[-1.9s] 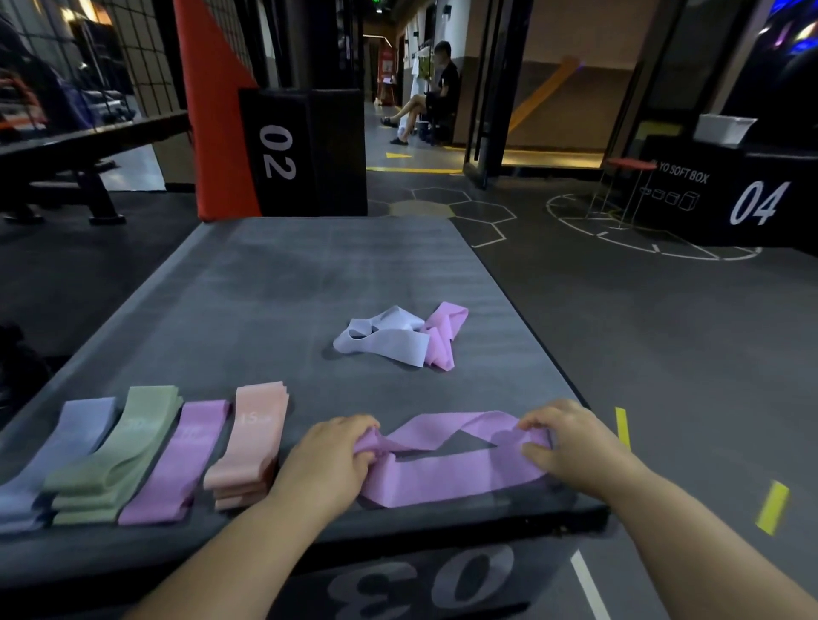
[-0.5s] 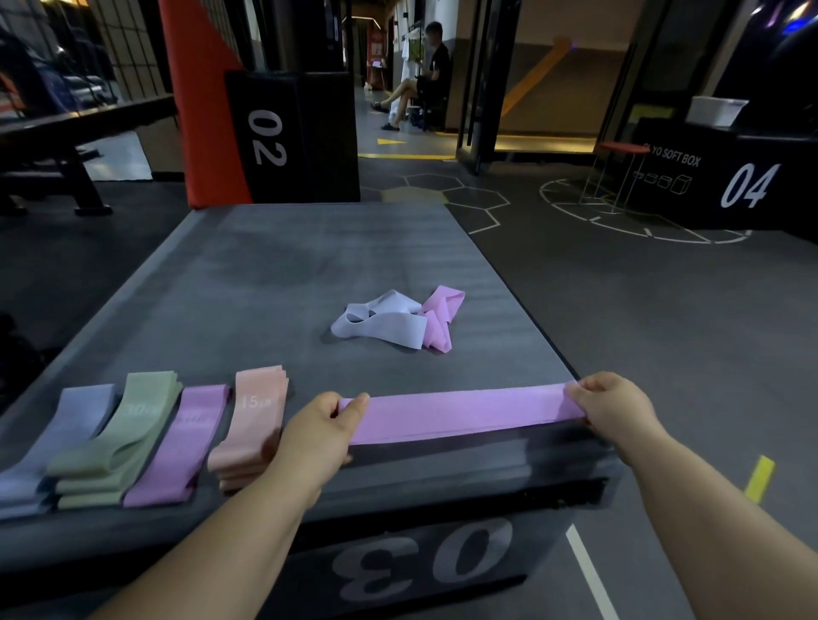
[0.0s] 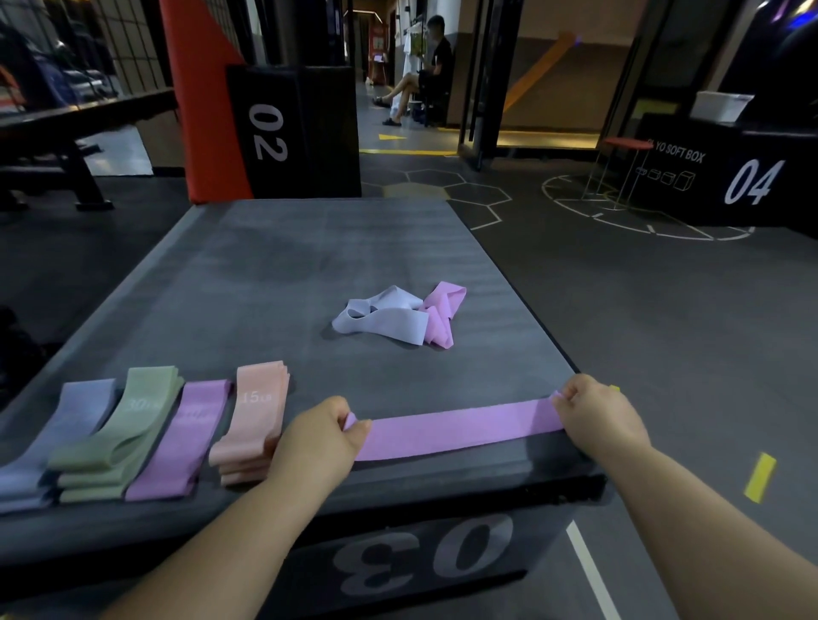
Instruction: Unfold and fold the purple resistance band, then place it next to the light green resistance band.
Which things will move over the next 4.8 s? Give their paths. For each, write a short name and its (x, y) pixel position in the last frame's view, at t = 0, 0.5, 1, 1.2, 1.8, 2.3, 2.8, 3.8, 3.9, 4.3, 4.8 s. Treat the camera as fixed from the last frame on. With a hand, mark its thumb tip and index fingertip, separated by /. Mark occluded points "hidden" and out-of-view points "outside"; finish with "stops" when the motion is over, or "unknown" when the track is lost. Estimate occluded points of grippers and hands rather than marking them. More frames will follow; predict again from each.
purple resistance band: (458, 428) (444, 437) (430, 435) (425, 432) (431, 420) (440, 425) (445, 434) (443, 442) (443, 443) (441, 422) (432, 411)
left hand: (362, 413)/(338, 432) (372, 413)/(354, 404) (406, 420)/(422, 416) (443, 466)/(412, 399) (410, 436)/(396, 383) (407, 440)/(394, 394) (402, 441)/(396, 403) (395, 422)/(393, 405) (396, 425)/(391, 406) (389, 424)/(384, 424) (391, 417)/(388, 411)
right hand: (563, 389)/(567, 401) (503, 407)/(499, 404) (425, 420)/(440, 433) (423, 414)/(429, 426) (450, 399)/(462, 404) (473, 403)/(482, 409) (495, 418)/(506, 428) (503, 436)/(505, 434) (502, 436)/(501, 431) (491, 402)/(491, 387) (475, 373)/(467, 370)

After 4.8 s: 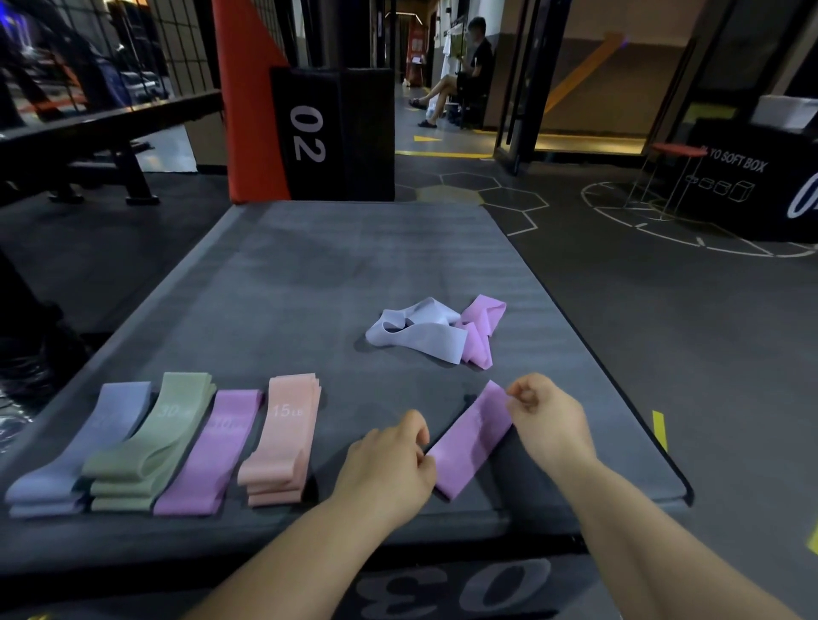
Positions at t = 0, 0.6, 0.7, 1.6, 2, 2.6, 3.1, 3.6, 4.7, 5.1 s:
purple resistance band: (470, 440) (476, 442) (473, 442) (469, 447) (468, 445) (472, 434) (467, 439) (351, 432) (183, 450) (190, 447)
left hand: (426, 445)/(424, 437) (457, 455)/(470, 414) (461, 456)/(462, 418) (456, 459)/(455, 414) (436, 454)/(427, 432) (442, 452)/(429, 455) (437, 469)/(423, 469) (324, 467)/(301, 487) (171, 474)/(136, 464) (177, 473)/(148, 474)
right hand: (517, 401)/(509, 397) (493, 407)/(478, 378) (486, 412)/(479, 378) (487, 412)/(479, 378) (514, 413)/(512, 404) (511, 397)/(512, 386) (505, 391)/(502, 381) (413, 369)/(402, 363) (262, 387)/(245, 386) (261, 375)/(247, 374)

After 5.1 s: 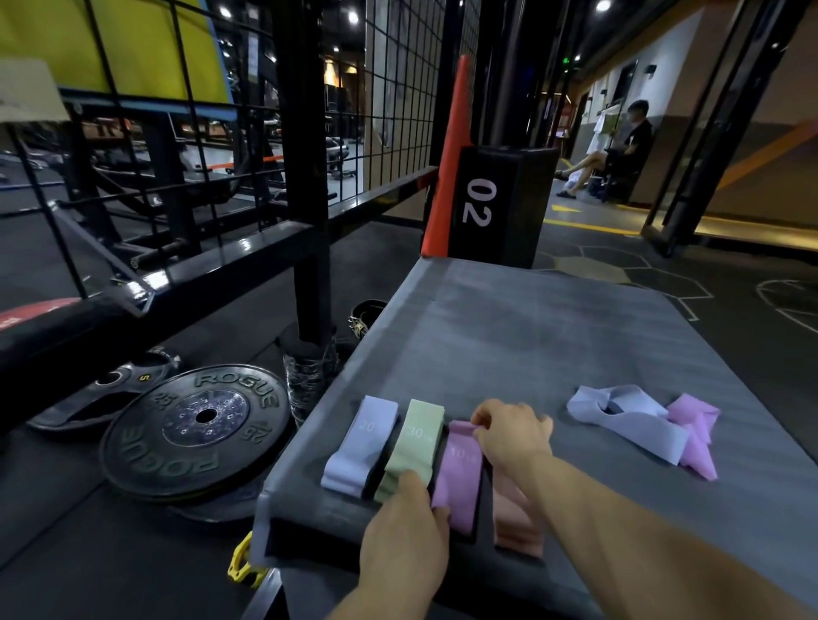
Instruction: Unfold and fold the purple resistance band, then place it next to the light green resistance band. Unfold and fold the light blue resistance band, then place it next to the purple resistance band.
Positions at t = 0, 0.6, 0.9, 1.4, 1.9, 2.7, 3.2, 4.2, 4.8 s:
purple resistance band: (459, 474) (469, 460) (457, 467) stops
light blue resistance band: (629, 419) (629, 419) (629, 419) (629, 419) (629, 419) (619, 414) (635, 446) (731, 591) (704, 595)
left hand: (444, 493)/(421, 486) (463, 494)/(464, 487) (456, 519)/(444, 518) (456, 534)/(440, 526) (472, 486)/(455, 452) (624, 536)/(611, 546) (653, 546)/(646, 487) (672, 541)/(656, 499) (666, 574)/(633, 545)
right hand: (489, 423)/(473, 418) (472, 432)/(455, 408) (461, 455)/(452, 418) (459, 457)/(452, 419) (458, 451)/(450, 417) (664, 443)/(678, 410) (678, 552)/(667, 548) outside (759, 586)/(758, 538)

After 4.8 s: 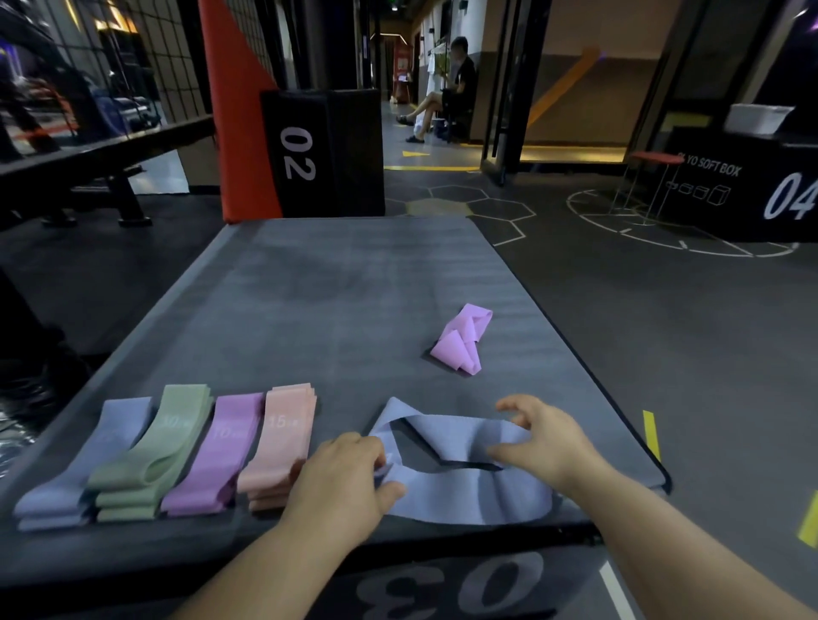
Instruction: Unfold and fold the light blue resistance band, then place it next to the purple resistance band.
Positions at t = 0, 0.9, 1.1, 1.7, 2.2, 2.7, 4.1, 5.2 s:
light blue resistance band: (458, 473) (475, 439) (469, 453) (471, 458) (451, 467) (438, 461) (457, 453) (479, 454)
left hand: (408, 472)/(386, 456) (372, 434)/(359, 437) (369, 436)/(359, 431) (367, 444)/(358, 440) (437, 473)/(412, 422) (453, 481)/(439, 414) (417, 469)/(417, 415) (440, 478)/(428, 429)
right hand: (489, 449)/(492, 410) (585, 411)/(577, 415) (562, 412)/(566, 420) (581, 426)/(594, 442) (467, 464)/(465, 455) (448, 451)/(445, 454) (497, 427)/(495, 433) (536, 424)/(537, 437)

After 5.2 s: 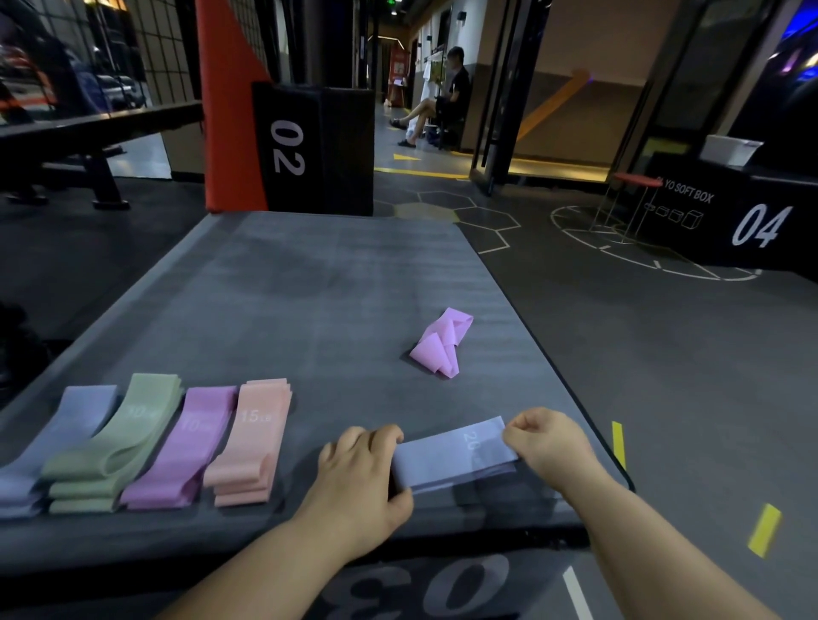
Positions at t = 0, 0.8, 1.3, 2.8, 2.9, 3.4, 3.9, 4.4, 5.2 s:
light blue resistance band: (452, 456) (450, 462) (431, 443) (415, 444) (416, 442) (421, 440) (426, 432) (428, 434) (163, 394)
left hand: (413, 478)/(403, 429) (415, 479)/(408, 441) (404, 476)/(393, 436) (411, 469)/(406, 421) (410, 474)/(407, 422) (405, 478)/(395, 456) (397, 457)/(392, 411) (399, 470)/(378, 474) (153, 428)/(128, 448)
right hand: (510, 429)/(510, 441) (504, 452)/(516, 450) (480, 413)/(482, 405) (441, 430)/(434, 386) (442, 429)/(434, 385) (457, 415)/(456, 404) (460, 405)/(457, 392) (463, 401)/(461, 382) (254, 344)/(230, 333)

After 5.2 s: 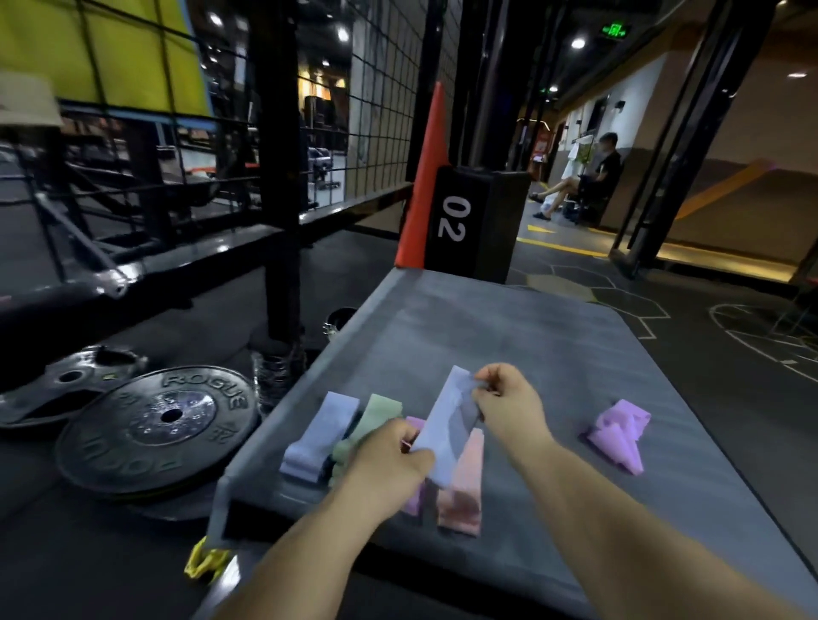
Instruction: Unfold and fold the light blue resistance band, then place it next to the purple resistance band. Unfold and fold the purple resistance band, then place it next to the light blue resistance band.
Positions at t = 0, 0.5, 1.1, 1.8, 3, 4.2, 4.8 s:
light blue resistance band: (447, 424) (336, 405) (322, 426) (322, 433) (323, 426) stops
purple resistance band: (620, 435) (620, 435) (620, 435) (620, 435) (620, 435) (601, 544) (620, 544)
left hand: (425, 447)/(411, 457) (307, 422)/(306, 422) (294, 433)/(291, 432) (304, 441)/(306, 422) (522, 482)/(520, 489) (562, 534)/(594, 505) (590, 516)/(559, 465)
right hand: (483, 397)/(475, 385) (377, 372)/(365, 364) (358, 394)/(339, 387) (331, 419)/(332, 389) (545, 444)/(541, 432) (700, 578)/(678, 570) (679, 546)/(678, 526)

